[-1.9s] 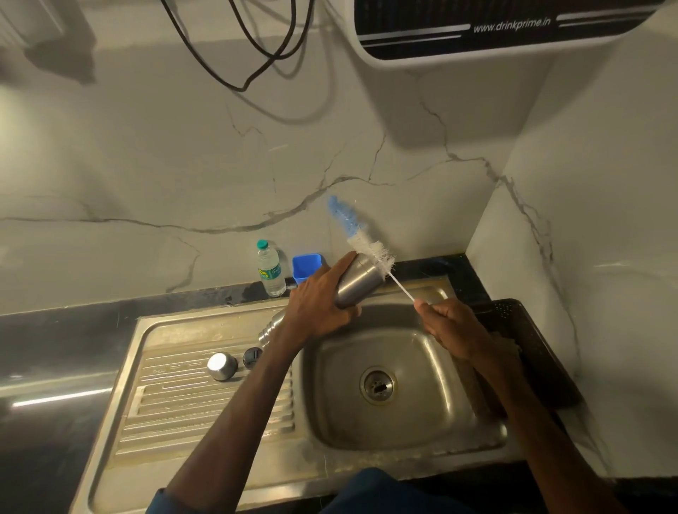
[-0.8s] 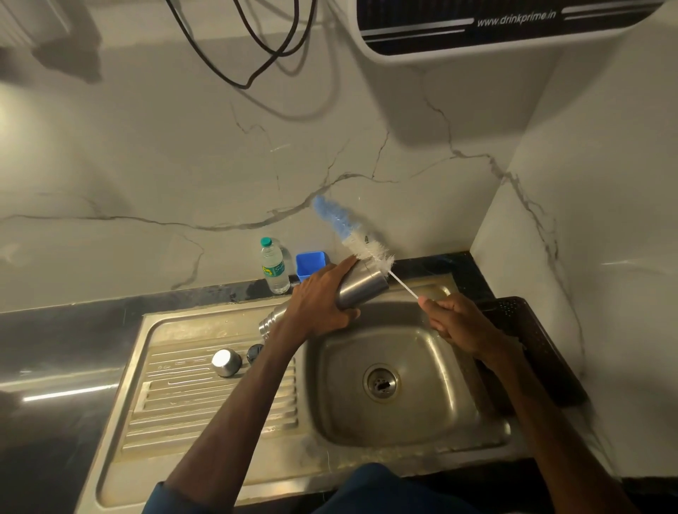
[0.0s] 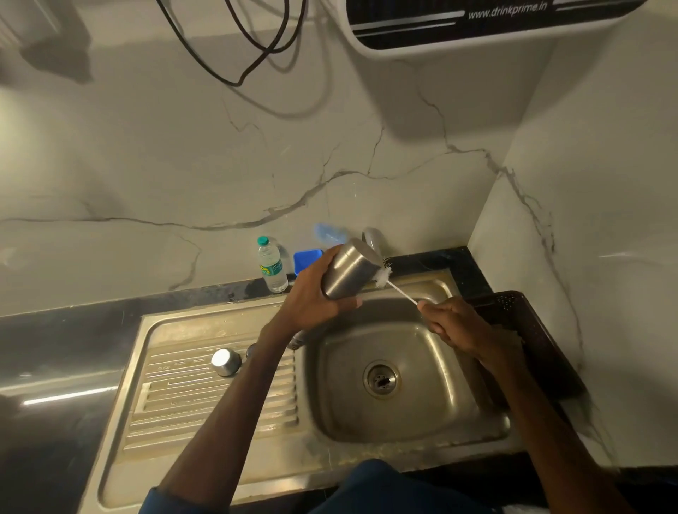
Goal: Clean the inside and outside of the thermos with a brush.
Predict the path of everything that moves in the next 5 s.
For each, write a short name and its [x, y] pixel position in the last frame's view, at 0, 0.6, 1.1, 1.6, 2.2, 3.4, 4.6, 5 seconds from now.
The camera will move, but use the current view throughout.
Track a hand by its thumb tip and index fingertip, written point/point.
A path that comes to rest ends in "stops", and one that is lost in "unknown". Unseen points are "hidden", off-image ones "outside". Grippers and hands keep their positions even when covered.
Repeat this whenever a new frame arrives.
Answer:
stainless steel thermos: [335, 284] [307, 283] [331, 290] [348, 287] [357, 307] [345, 307] [321, 297] [319, 298]
blue and white bottle brush: [382, 277] [362, 266] [374, 216] [384, 201] [379, 213] [375, 245] [371, 281] [371, 283]
left hand: [362, 302]/[345, 248] [289, 259]/[306, 259] [309, 278]/[329, 281] [327, 284]/[341, 301] [386, 308]/[365, 271] [363, 271]/[355, 260] [326, 248]/[333, 254] [319, 252]/[331, 260]
right hand: [422, 297]/[440, 328] [358, 333]/[368, 311] [349, 305]/[372, 269] [352, 280]/[375, 258] [368, 264]/[373, 259] [400, 283]/[388, 300] [400, 316]/[395, 343] [399, 317]/[394, 346]

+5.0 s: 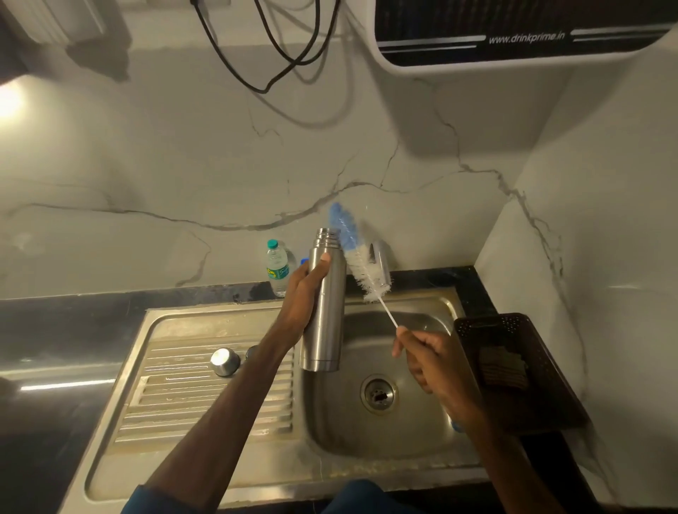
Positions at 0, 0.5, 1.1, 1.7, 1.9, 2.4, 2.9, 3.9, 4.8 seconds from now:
left hand: [328, 257]/[338, 266] [321, 255]/[333, 262] [328, 257]/[330, 263] [342, 264]/[337, 264] [334, 256]/[330, 256] [315, 256]/[336, 270] [339, 264]/[336, 264] [334, 263]/[342, 277] [313, 259]/[335, 273]
right hand: [402, 327]/[396, 355] [394, 329]/[389, 357] [394, 323]/[389, 351] [396, 315]/[391, 343] [394, 325]/[388, 352] [394, 318]/[388, 344] [397, 316]/[391, 344] [395, 316]/[389, 345] [396, 324]/[390, 354]

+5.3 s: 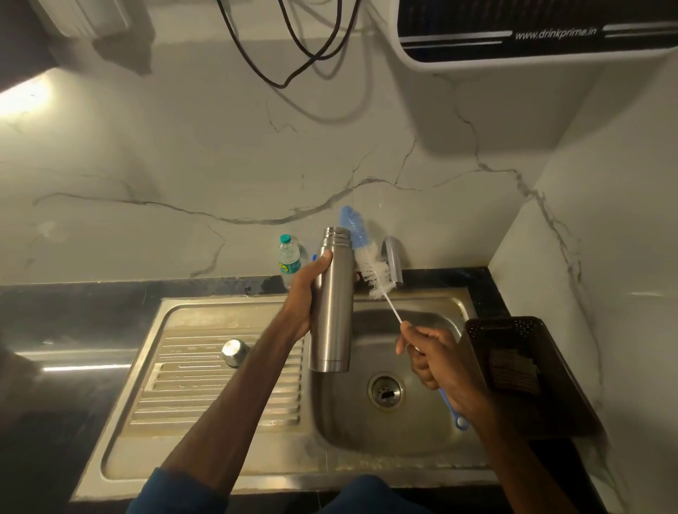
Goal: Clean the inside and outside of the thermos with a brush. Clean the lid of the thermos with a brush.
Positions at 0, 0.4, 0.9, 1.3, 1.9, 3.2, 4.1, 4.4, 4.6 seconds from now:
stainless steel thermos: [333, 302] [328, 300] [329, 304] [324, 307] [320, 308] [302, 294] [336, 295] [317, 299] [302, 295]
blue and white bottle brush: [381, 288] [378, 290] [381, 284] [383, 287] [390, 278] [374, 272] [358, 232] [313, 241] [295, 236]
left hand: [329, 256]/[346, 265] [321, 247]/[344, 266] [322, 246]/[344, 261] [328, 246]/[348, 265] [361, 279]/[363, 274] [301, 235]/[309, 260] [307, 295]/[315, 304] [318, 330]/[311, 272] [307, 319]/[304, 276]
right hand: [405, 322]/[398, 351] [402, 320]/[396, 349] [406, 315]/[400, 342] [411, 319]/[409, 348] [421, 306]/[420, 336] [374, 317]/[386, 335] [329, 303]/[365, 272] [298, 301]/[332, 273] [274, 296]/[313, 265]

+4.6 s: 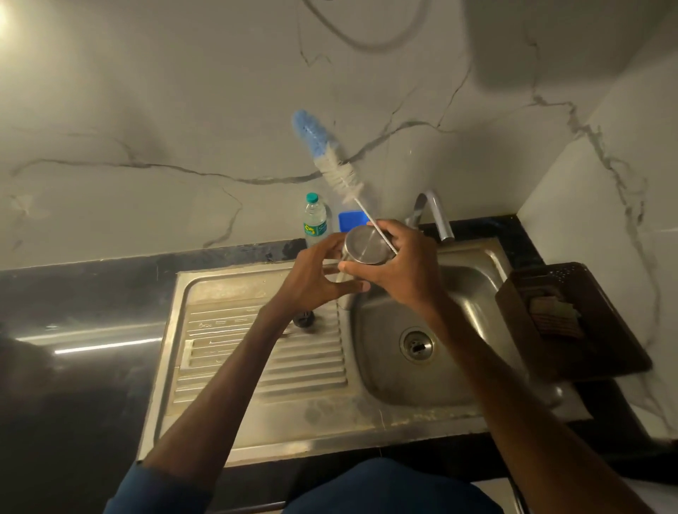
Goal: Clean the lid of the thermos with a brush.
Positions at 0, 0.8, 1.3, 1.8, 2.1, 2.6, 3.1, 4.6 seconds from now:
stainless steel thermos: [360, 260] [316, 275] [318, 281] stops
blue and white bottle brush: [353, 193] [336, 223] [339, 234] [344, 237] [343, 237] [347, 243] [356, 248] [438, 278]
black thermos stopper lid: [304, 318] [304, 318] hidden hidden hidden [301, 314] [303, 312] [407, 269]
left hand: [368, 285]/[355, 238] [328, 290]/[310, 254] [330, 295]/[311, 260] [331, 297]/[311, 262] [331, 300]/[312, 264] [311, 332]/[298, 299] [305, 325]/[298, 304] [412, 280]/[394, 256]
right hand: [338, 263]/[370, 225] [338, 255]/[347, 255] [345, 264]/[349, 266] [350, 269]/[355, 270] [350, 269]/[354, 271] [354, 277]/[357, 280] [363, 281]/[365, 284] [473, 308]/[458, 314]

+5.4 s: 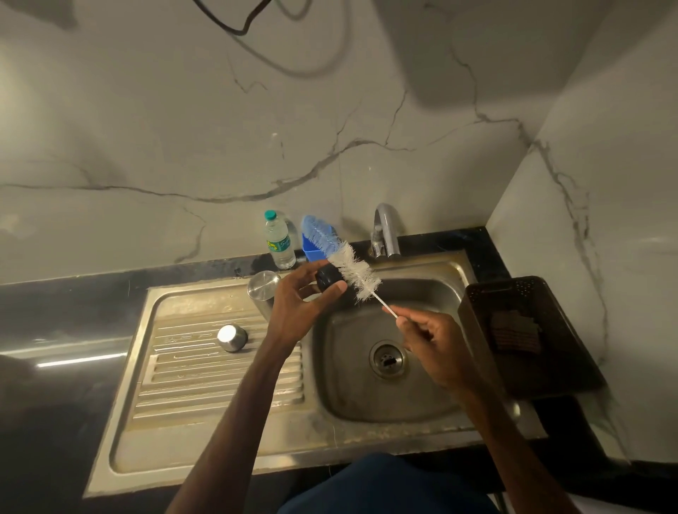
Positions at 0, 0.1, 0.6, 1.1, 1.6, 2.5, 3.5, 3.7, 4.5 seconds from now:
blue and white bottle brush: [369, 288] [367, 283] [369, 277] [367, 273] [365, 273] [364, 280] [369, 277] [370, 274] [377, 279]
black thermos stopper lid: [329, 279] [333, 279] [337, 276] [332, 264] [322, 259] [316, 259] [314, 253] [322, 254] [331, 257]
left hand: [345, 282]/[332, 260] [348, 282]/[336, 260] [346, 277]/[341, 265] [348, 272]/[340, 253] [333, 255]/[337, 254] [317, 254]/[321, 248] [332, 255]/[327, 246] [334, 260]/[325, 240] [339, 262]/[333, 245]

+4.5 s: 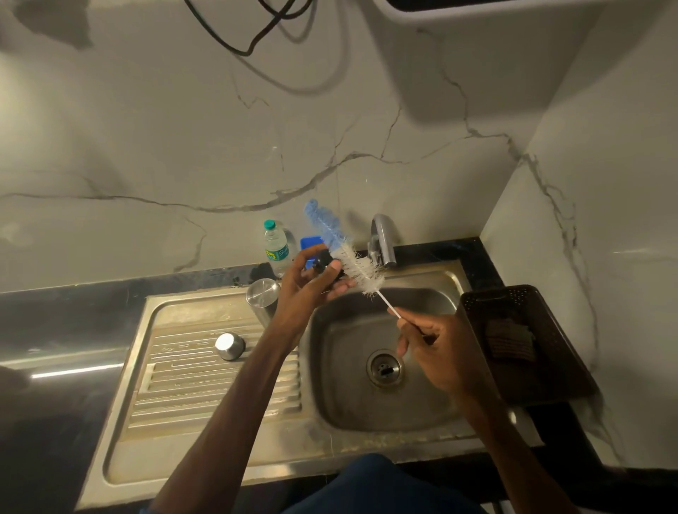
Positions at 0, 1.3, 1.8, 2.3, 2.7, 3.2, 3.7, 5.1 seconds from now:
blue and white bottle brush: [373, 285] [372, 278] [374, 278] [374, 282] [368, 277] [378, 281] [371, 283] [374, 269]
black thermos stopper lid: [328, 264] [334, 267] [337, 268] [326, 262] [327, 266] [326, 258] [315, 251] [335, 256]
left hand: [337, 269]/[331, 253] [343, 273]/[343, 259] [333, 259]/[339, 256] [321, 251]/[328, 252] [322, 256]/[333, 255] [324, 244]/[336, 248] [317, 241]/[323, 240] [330, 250]/[340, 247]

